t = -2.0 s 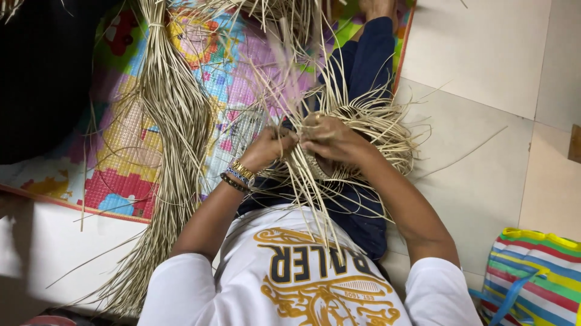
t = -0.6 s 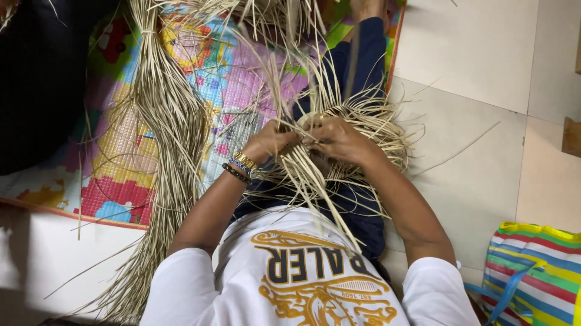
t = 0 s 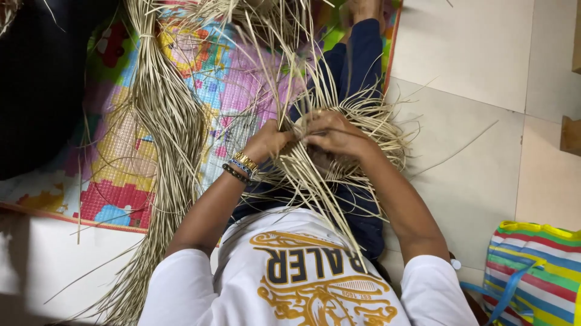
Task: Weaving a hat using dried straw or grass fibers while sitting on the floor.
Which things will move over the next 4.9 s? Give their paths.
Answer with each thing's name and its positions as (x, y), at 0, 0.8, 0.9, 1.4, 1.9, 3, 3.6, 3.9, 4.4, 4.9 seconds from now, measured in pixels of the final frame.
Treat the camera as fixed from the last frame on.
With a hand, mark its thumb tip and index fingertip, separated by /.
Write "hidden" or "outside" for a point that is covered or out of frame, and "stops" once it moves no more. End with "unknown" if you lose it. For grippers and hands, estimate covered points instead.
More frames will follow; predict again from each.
left hand: (295, 138)/(294, 142) (300, 136)/(296, 139) (302, 136)/(298, 139) (303, 137)/(297, 134) (307, 134)/(300, 133) (301, 122)/(296, 131) (228, 122)/(216, 124) (216, 125)/(210, 123) (181, 118)/(178, 115) (189, 136)/(185, 132)
right hand: (305, 139)/(305, 136) (312, 142)/(304, 139) (309, 136)/(303, 132) (306, 129)/(308, 123) (333, 109)/(319, 111) (277, 200)/(258, 187) (286, 222)/(278, 209) (283, 218)/(278, 209) (281, 215)/(278, 209) (279, 215)/(276, 210)

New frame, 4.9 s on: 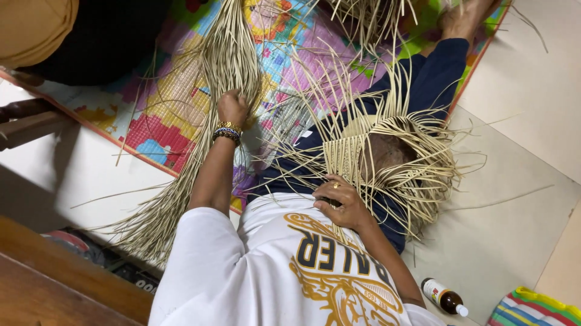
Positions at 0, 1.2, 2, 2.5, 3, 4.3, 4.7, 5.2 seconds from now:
single straw strand: hidden (219, 96) (368, 165) (389, 153) (430, 167) (371, 136) (382, 137) (384, 138)
left hand: (242, 97)/(240, 92) (216, 89)/(216, 79) (364, 173)/(370, 169) (360, 179)/(360, 179) (309, 195)/(310, 197) (338, 142)/(335, 143) (343, 140)/(343, 143) (342, 139)/(343, 140)
right hand: (314, 202)/(313, 196) (314, 202)/(313, 197) (366, 169)/(367, 169) (423, 139)/(422, 135) (538, 137)/(534, 136) (397, 131)/(388, 127) stops

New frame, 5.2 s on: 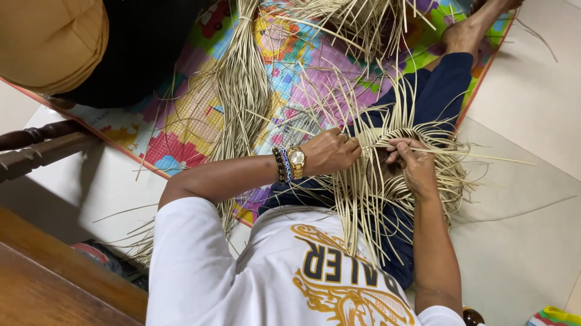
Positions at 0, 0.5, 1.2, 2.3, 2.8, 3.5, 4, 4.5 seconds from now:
left hand: (346, 148)/(348, 149) (351, 146)/(350, 146) (349, 145)/(350, 145) (335, 152)/(332, 162) (335, 153)/(325, 161) (327, 157)/(325, 153) (333, 159)/(331, 160) (329, 155)/(328, 159)
right hand: (401, 141)/(393, 139) (402, 142)/(394, 140) (402, 144)/(393, 142) (385, 155)/(380, 150) (494, 113)/(486, 110) (520, 109)/(514, 108) (522, 111)/(518, 111) (416, 149)/(411, 139)

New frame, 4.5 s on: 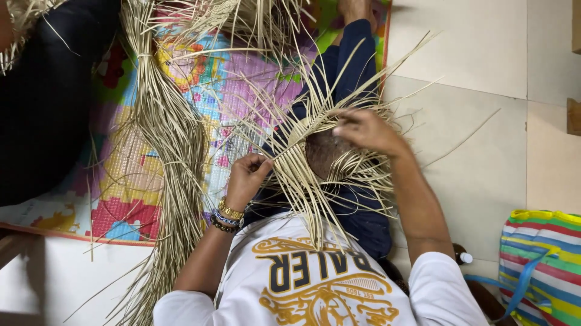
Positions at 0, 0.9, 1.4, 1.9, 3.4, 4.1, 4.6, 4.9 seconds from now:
right hand: (339, 129)/(333, 120) (308, 171)/(294, 139) (279, 164)/(278, 154) (297, 150)/(269, 152) (278, 159)/(271, 165) (281, 158)/(276, 165) (271, 154)/(264, 138) (276, 151)/(277, 145)

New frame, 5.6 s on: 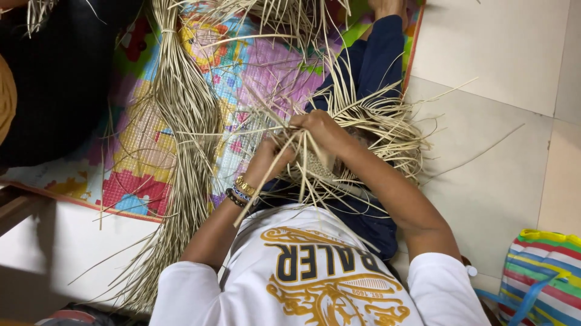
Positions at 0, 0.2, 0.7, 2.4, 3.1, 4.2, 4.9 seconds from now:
left hand: (292, 150)/(295, 149) (293, 148)/(292, 148) (296, 144)/(301, 144) (303, 137)/(303, 140) (295, 139)/(283, 113) (298, 144)/(300, 138) (309, 158)/(308, 133)
right hand: (292, 135)/(291, 136) (297, 144)/(298, 144) (296, 138)/(293, 131) (318, 142)/(307, 145) (322, 138)/(308, 142) (314, 127)/(311, 122) (310, 124)/(311, 123)

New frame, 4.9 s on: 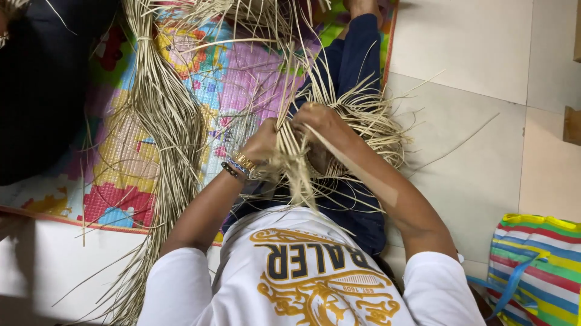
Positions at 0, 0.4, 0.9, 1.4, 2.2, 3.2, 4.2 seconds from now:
left hand: (297, 160)/(295, 135) (293, 137)/(287, 137) (287, 137)/(285, 131) (290, 134)/(288, 127) (299, 131)/(294, 131) (298, 128)/(294, 129) (300, 126)/(298, 124)
right hand: (296, 126)/(297, 125) (304, 130)/(305, 127) (302, 135)/(305, 127) (314, 139)/(305, 134) (318, 108)/(309, 113) (311, 129)/(323, 129) (427, 282)/(418, 278)

